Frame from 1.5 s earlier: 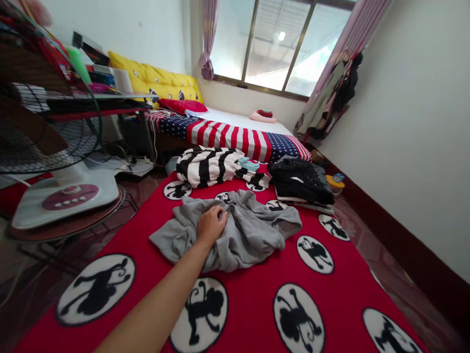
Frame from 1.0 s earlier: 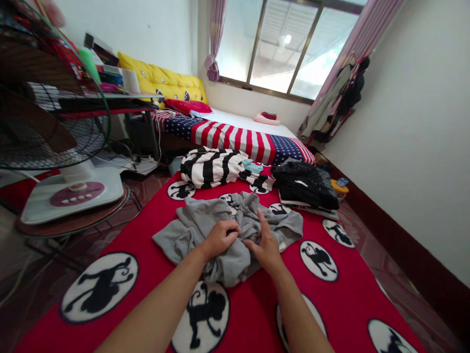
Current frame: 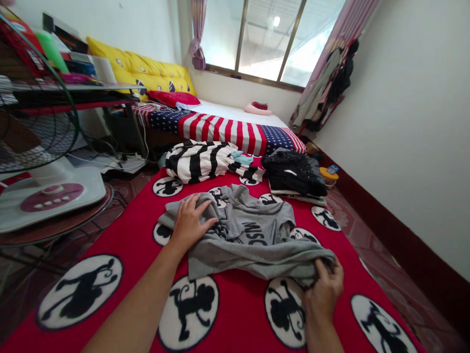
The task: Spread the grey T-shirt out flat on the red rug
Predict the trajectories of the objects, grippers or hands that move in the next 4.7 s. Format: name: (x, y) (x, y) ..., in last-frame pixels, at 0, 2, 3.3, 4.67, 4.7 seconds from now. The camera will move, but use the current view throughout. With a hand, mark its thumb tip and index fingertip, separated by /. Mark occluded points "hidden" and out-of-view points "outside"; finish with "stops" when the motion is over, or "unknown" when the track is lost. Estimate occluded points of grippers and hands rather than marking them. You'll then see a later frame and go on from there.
grey T-shirt: (246, 235) (223, 228) (219, 216) stops
right hand: (318, 258)/(329, 252) (303, 218)/(305, 204) (260, 224)/(257, 219) stops

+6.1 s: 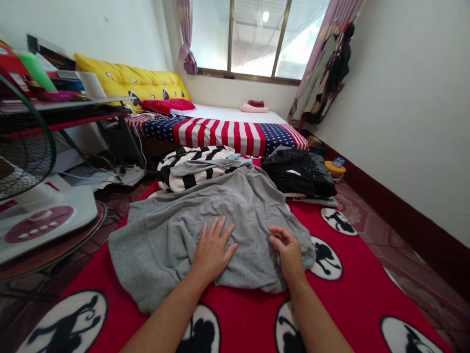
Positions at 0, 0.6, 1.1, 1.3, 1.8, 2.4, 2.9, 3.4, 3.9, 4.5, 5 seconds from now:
grey T-shirt: (217, 230) (217, 230) (217, 230) (217, 230) (209, 222) (217, 225) (226, 223) (214, 226) (228, 286) (222, 259) (217, 239)
right hand: (270, 236)/(270, 230) (268, 232)/(267, 233) (294, 304)/(300, 310) (287, 298)/(286, 290) (264, 250)/(262, 246) (320, 247)/(319, 253) (315, 241)/(312, 243) (288, 242)/(283, 233) (322, 272)/(320, 266) (272, 190)/(273, 189) (258, 205)/(264, 197)

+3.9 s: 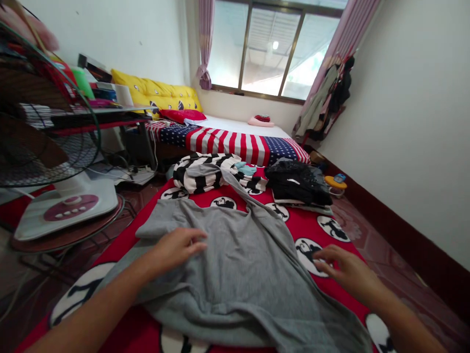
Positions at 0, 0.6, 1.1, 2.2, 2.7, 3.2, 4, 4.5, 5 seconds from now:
grey T-shirt: (231, 270) (225, 253) (221, 236) (220, 234) (217, 242) (215, 249) (223, 254) (217, 259) (223, 258)
left hand: (203, 247)/(205, 241) (195, 193)/(194, 191) (214, 217)/(211, 204) (149, 276)/(167, 264) unknown
right hand: (313, 266)/(312, 262) (273, 195)/(274, 194) (260, 208)/(266, 202) outside outside/(468, 326) (319, 244)/(316, 242) (310, 222)/(311, 223) (260, 226)/(261, 213) (266, 223)/(269, 212)

